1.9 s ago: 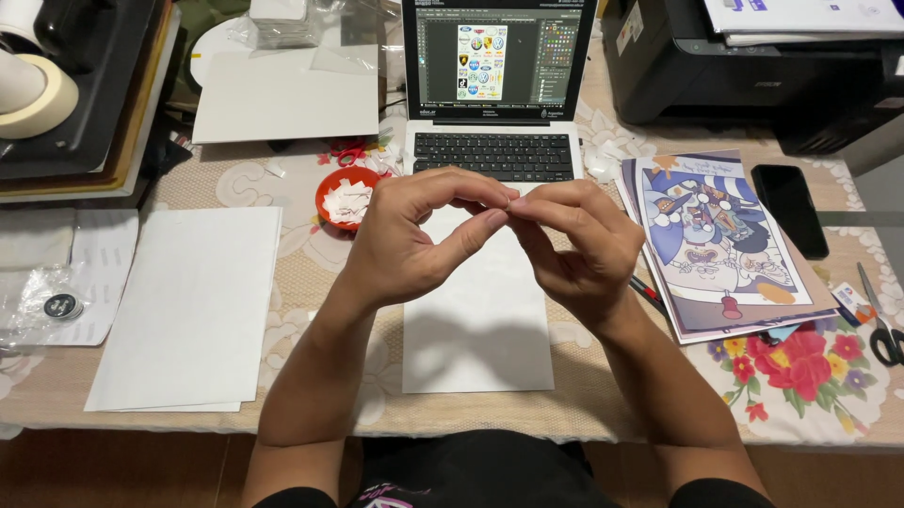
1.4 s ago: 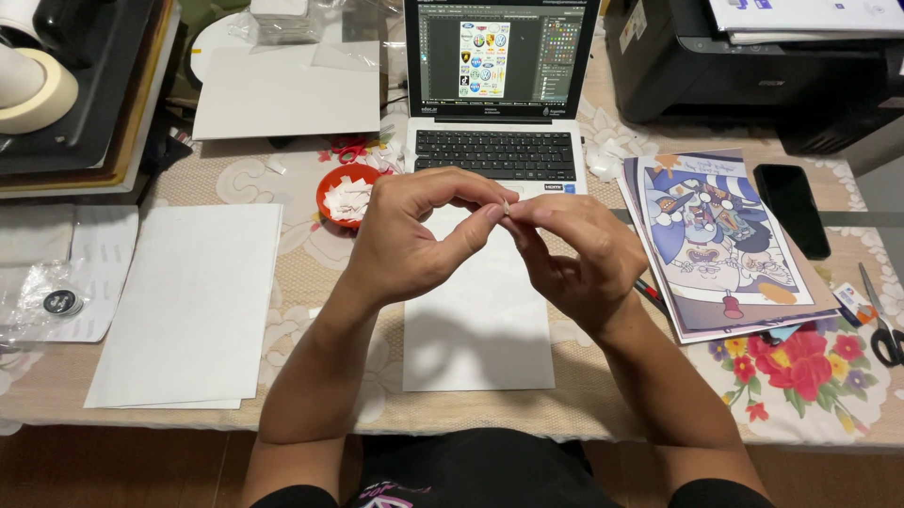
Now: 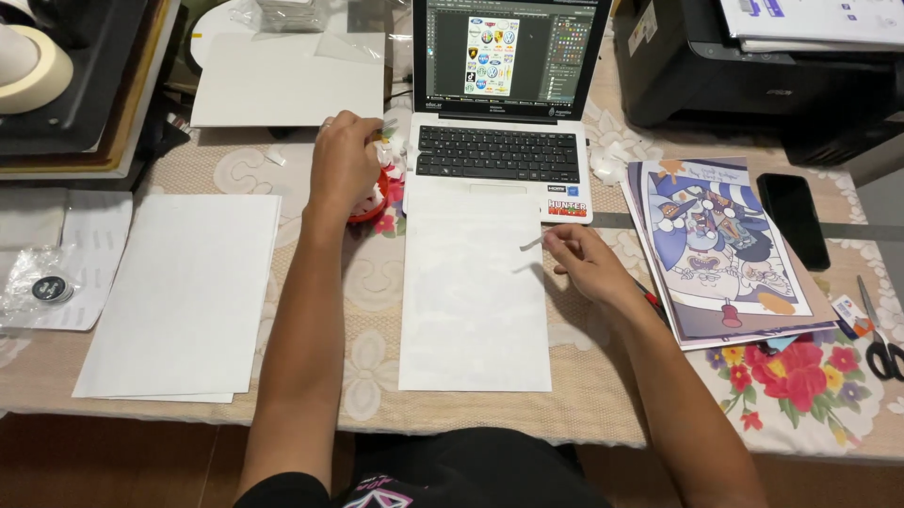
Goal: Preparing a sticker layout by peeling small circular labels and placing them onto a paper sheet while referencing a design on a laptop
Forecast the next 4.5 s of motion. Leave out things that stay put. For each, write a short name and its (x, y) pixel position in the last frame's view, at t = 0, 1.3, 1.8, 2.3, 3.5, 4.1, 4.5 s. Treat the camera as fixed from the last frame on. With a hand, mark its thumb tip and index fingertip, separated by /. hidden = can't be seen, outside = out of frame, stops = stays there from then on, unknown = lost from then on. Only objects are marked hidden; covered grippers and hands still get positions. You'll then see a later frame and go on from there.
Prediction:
white paper sheet: (475, 279) (484, 309) (487, 312) (480, 316) (488, 303) (473, 305) (475, 306)
small white adhesive strip: (531, 246) (571, 214) (565, 175) (568, 187) (564, 187) stops
left hand: (367, 143)/(381, 127) (489, 226)/(483, 190) (497, 225)/(495, 196) (498, 220)/(495, 194) (551, 207)/(537, 201) (541, 204)/(538, 204) (543, 202)/(543, 203)
right hand: (545, 237)/(547, 236) (597, 203)/(585, 202) (569, 160)/(560, 155) (565, 180)/(555, 176) (582, 182)/(568, 175) (576, 198)/(571, 175) (569, 188)/(574, 141)

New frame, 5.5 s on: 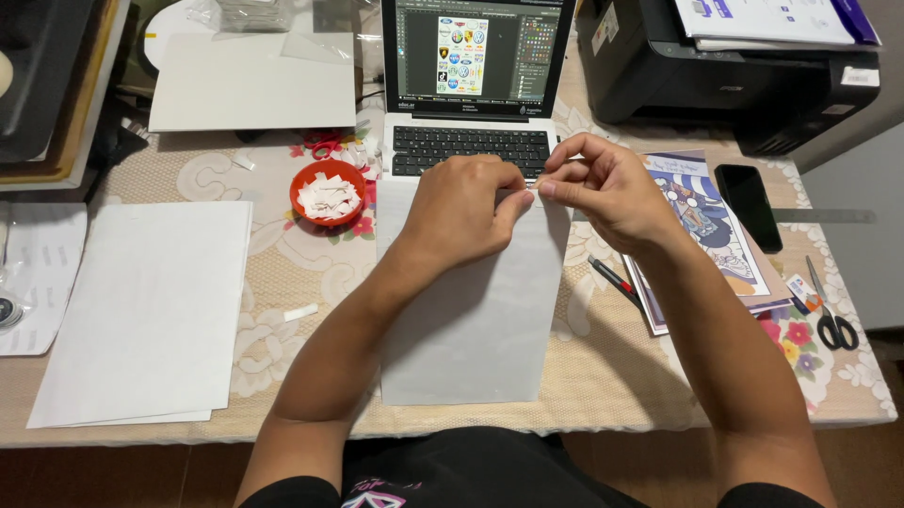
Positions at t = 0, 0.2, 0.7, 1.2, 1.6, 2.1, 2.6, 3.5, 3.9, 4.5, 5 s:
white paper sheet: (468, 291) (468, 291) (468, 291) (469, 292) (469, 295) (468, 297) (444, 256) (480, 260) stops
left hand: (520, 194)/(519, 199) (518, 192)/(516, 198) (516, 189)/(514, 196) (516, 194)/(518, 198) (515, 197)/(517, 200) (514, 196)/(514, 203) (400, 150)/(405, 152) (392, 237)/(385, 220) (388, 238)/(379, 226) (367, 205)/(361, 206) (332, 203)/(335, 191)
right hand: (546, 190)/(549, 165) (543, 196)/(547, 159) (536, 198)/(558, 159) (538, 199)/(562, 158) (538, 207)/(562, 160) (535, 210)/(543, 178) (529, 311)/(526, 302) (541, 218)/(554, 183) (555, 206)/(563, 180) (608, 184)/(612, 173) (583, 199)/(579, 190)

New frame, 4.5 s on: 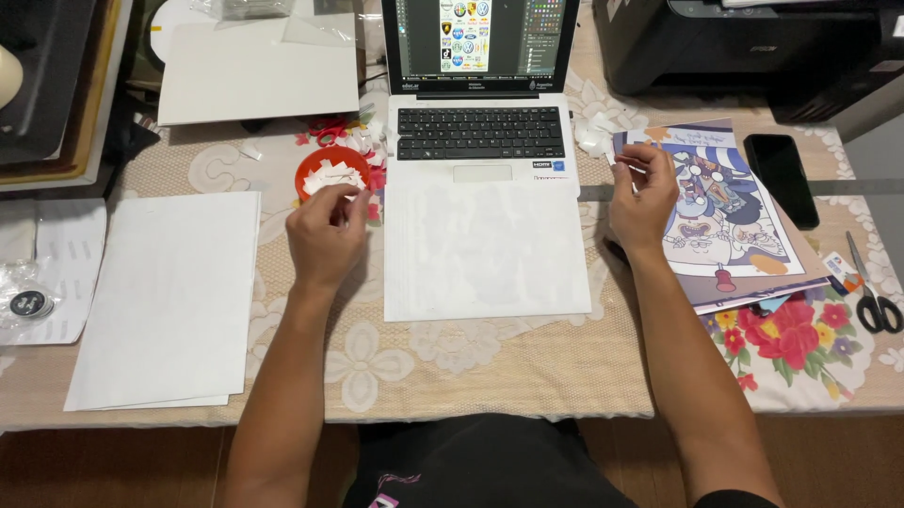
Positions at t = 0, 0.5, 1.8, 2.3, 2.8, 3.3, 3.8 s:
left hand: (368, 194)/(362, 195) (337, 192)/(340, 180) (482, 231)/(484, 227) (491, 230)/(495, 232) (490, 234)/(493, 240) (485, 232)/(489, 236) (392, 153)/(396, 153)
right hand: (621, 163)/(625, 151) (595, 180)/(590, 170) (499, 240)/(502, 231) (500, 239)/(500, 233) (502, 239)/(501, 242) (496, 247)/(491, 248) (510, 242)/(505, 245)

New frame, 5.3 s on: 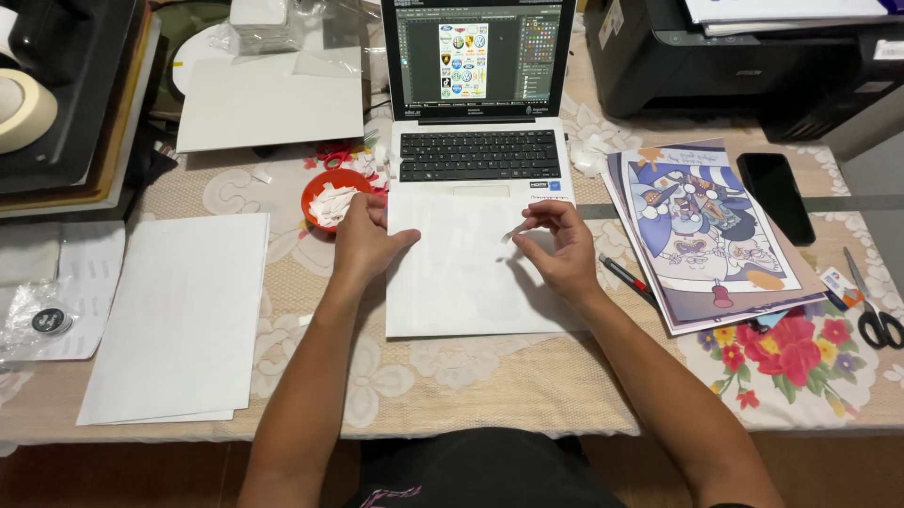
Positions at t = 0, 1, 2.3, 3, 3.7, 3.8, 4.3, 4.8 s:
white paper sheet: (484, 265) (490, 269) (491, 268) (493, 267) (494, 265) (493, 265) (488, 263) (473, 249)
small white adhesive strip: (511, 234) (451, 204) (450, 191) hidden hidden hidden hidden hidden
left hand: (414, 236)/(380, 206) (428, 228)/(427, 221) (423, 219)/(424, 224) (423, 215)/(429, 213) (420, 213)/(425, 217) (420, 212)/(424, 218) (418, 203)/(416, 212) (403, 197)/(401, 198)
right hand: (511, 239)/(530, 207) (452, 213)/(454, 153) (455, 201)/(454, 199) (458, 203)/(462, 210) (442, 212)/(458, 200) (443, 207)/(452, 200) (444, 204)/(433, 176) (536, 154)/(551, 124)

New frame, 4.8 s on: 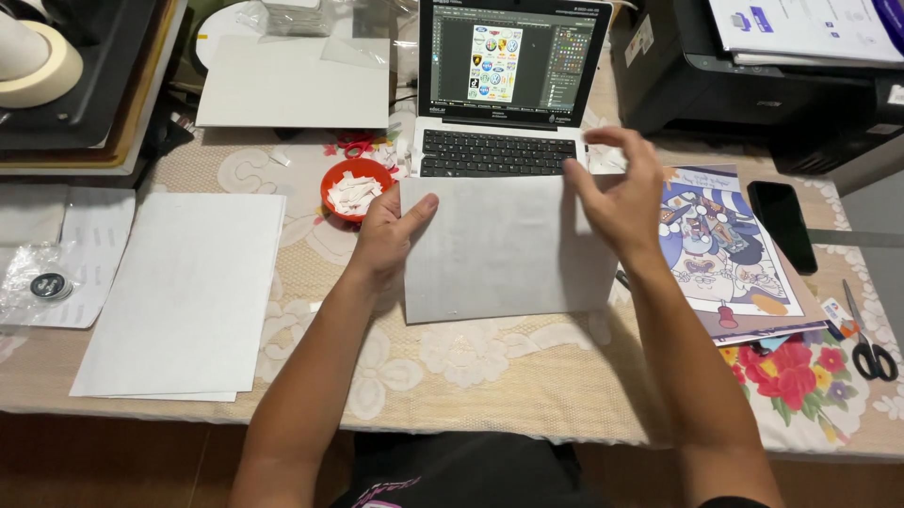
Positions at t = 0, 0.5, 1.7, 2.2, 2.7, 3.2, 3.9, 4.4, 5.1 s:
small white adhesive strip: hidden hidden hidden hidden hidden (482, 195) (519, 221) stops
left hand: (438, 189)/(437, 190) (417, 209)/(403, 186) (360, 202)/(364, 188) (373, 201)/(377, 195) (372, 185)/(368, 183) (476, 201)/(472, 194) (526, 236)/(509, 223) (528, 240)/(512, 220) (529, 239)/(520, 210)
right hand: (571, 160)/(590, 132) (575, 266)/(583, 229) (582, 249)/(599, 238) (582, 251)/(594, 244) (581, 239)/(590, 241) (495, 206)/(493, 192) (528, 220)/(527, 223) (526, 224)/(526, 213) (529, 225)/(526, 224)

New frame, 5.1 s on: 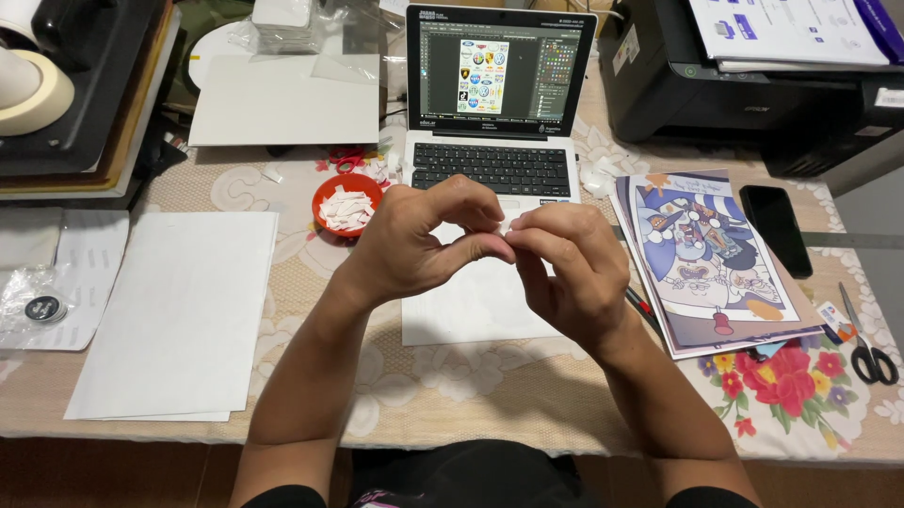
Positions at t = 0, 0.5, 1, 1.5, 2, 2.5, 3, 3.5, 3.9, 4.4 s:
white paper sheet: (494, 277) (494, 277) (494, 277) (494, 277) (494, 277) (494, 277) (494, 277) (494, 277) (513, 259) (511, 256)
small white adhesive strip: (504, 230) (505, 237) (433, 151) (377, 135) (449, 147) (514, 181) (526, 192) (597, 228) (608, 208) (585, 205)
left hand: (510, 248)/(499, 220) (495, 227)/(507, 221) (429, 145)/(420, 106) (374, 115)/(372, 117) (442, 145)/(449, 132) (512, 189)/(521, 164) (523, 206)/(523, 159) (428, 240)/(403, 211) (435, 249)/(394, 207) (436, 231)/(432, 222)
right hand: (509, 234)/(506, 234) (500, 237)/(500, 246) (516, 234)/(520, 237) (417, 162)/(412, 155) (477, 167)/(472, 153) (530, 186)/(530, 177) (532, 191)/(536, 175) (569, 247)/(603, 192) (582, 243)/(621, 192) (633, 211)/(704, 174)

